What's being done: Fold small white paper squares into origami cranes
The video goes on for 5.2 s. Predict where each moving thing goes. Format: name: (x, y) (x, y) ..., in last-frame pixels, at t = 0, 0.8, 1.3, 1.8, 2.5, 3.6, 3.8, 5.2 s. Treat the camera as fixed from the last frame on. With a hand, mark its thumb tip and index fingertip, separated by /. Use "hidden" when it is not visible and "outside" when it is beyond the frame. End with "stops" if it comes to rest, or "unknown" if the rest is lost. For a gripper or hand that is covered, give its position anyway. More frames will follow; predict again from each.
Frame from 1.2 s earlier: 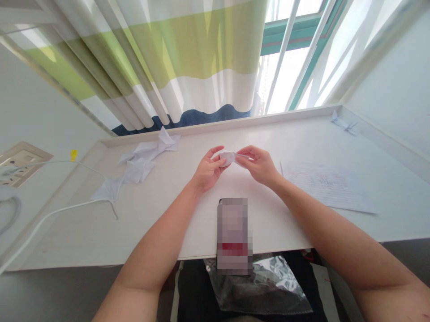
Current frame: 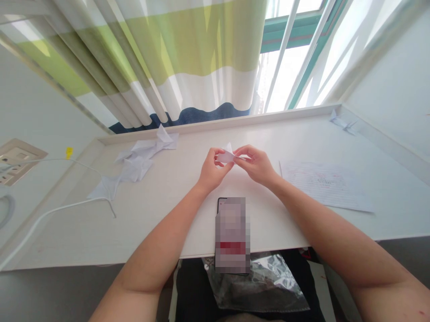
left hand: (235, 164)/(224, 155) (228, 155)/(220, 151) (231, 152)/(222, 155) (237, 160)/(230, 159) (237, 162)/(233, 159) (234, 156)/(230, 160) (234, 157)/(230, 159) (234, 162)/(228, 152)
right hand: (232, 159)/(235, 158) (232, 158)/(235, 155) (231, 159)/(234, 158) (231, 159)/(236, 158) (232, 157)/(236, 157) (238, 156)/(238, 145) (235, 157)/(238, 146) (231, 160)/(234, 161)

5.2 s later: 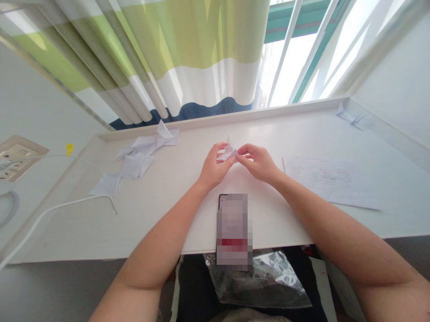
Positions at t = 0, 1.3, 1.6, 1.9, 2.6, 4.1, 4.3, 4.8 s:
right hand: (233, 156)/(236, 157) (242, 152)/(241, 152) (240, 151)/(239, 152) (240, 151)/(241, 153) (239, 155)/(239, 135) (237, 154)/(237, 149) stops

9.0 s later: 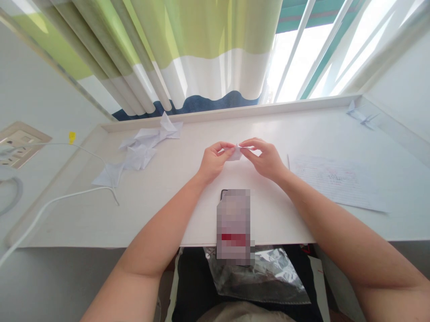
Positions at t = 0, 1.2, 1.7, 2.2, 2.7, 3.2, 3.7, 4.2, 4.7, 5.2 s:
left hand: (239, 148)/(234, 148) (238, 149)/(235, 149) (240, 151)/(236, 151) (240, 153)/(237, 152) (234, 145)/(232, 146) (237, 147)/(232, 147) (236, 149)/(231, 147) (235, 151)/(227, 153) (234, 159)/(234, 154) (236, 154)/(234, 152)
right hand: (242, 150)/(238, 150) (241, 150)/(243, 138) (243, 148)/(243, 140) (243, 148)/(243, 141) (241, 152)/(241, 143) (241, 151)/(240, 153) (238, 152)/(239, 153) (239, 152)/(240, 154) (239, 149)/(243, 152) (238, 149)/(243, 150)

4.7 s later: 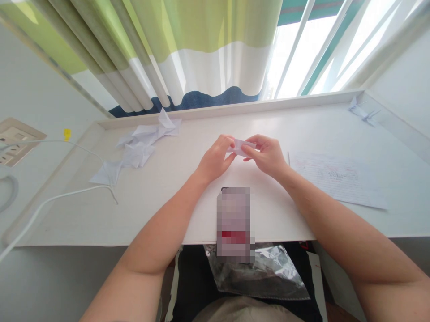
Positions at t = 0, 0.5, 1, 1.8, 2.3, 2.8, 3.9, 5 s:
left hand: (234, 156)/(234, 151) (236, 151)/(234, 149) (239, 150)/(233, 148) (240, 153)/(235, 144) (241, 152)/(235, 144) (240, 160)/(231, 154) (228, 143)/(219, 138) (237, 147)/(234, 141)

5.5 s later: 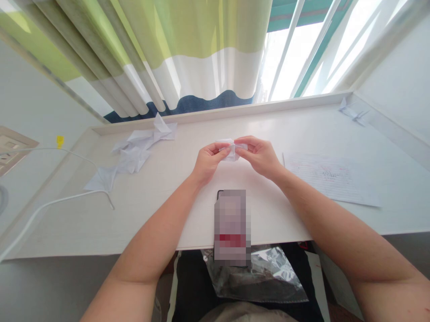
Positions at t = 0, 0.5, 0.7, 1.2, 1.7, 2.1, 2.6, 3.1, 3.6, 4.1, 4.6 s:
small white folded origami paper: (231, 149) (232, 150) (230, 152) (230, 153) (233, 155) (235, 156) (235, 158) (240, 154) (242, 151) stops
left hand: (233, 149)/(229, 147) (233, 149)/(229, 149) (232, 150)/(229, 148) (231, 147)/(230, 148) (233, 150)/(232, 150) (237, 153)/(236, 152) (237, 156)/(229, 159) (243, 161)/(235, 153) (244, 158)/(237, 159) (241, 157)/(237, 157) (236, 157)/(234, 156)
right hand: (233, 150)/(233, 145) (234, 149)/(234, 147) (232, 150)/(233, 149) (233, 150)/(235, 153) (232, 151)/(235, 153) (232, 151)/(233, 146) (230, 153)/(238, 152) (237, 144)/(243, 149) stops

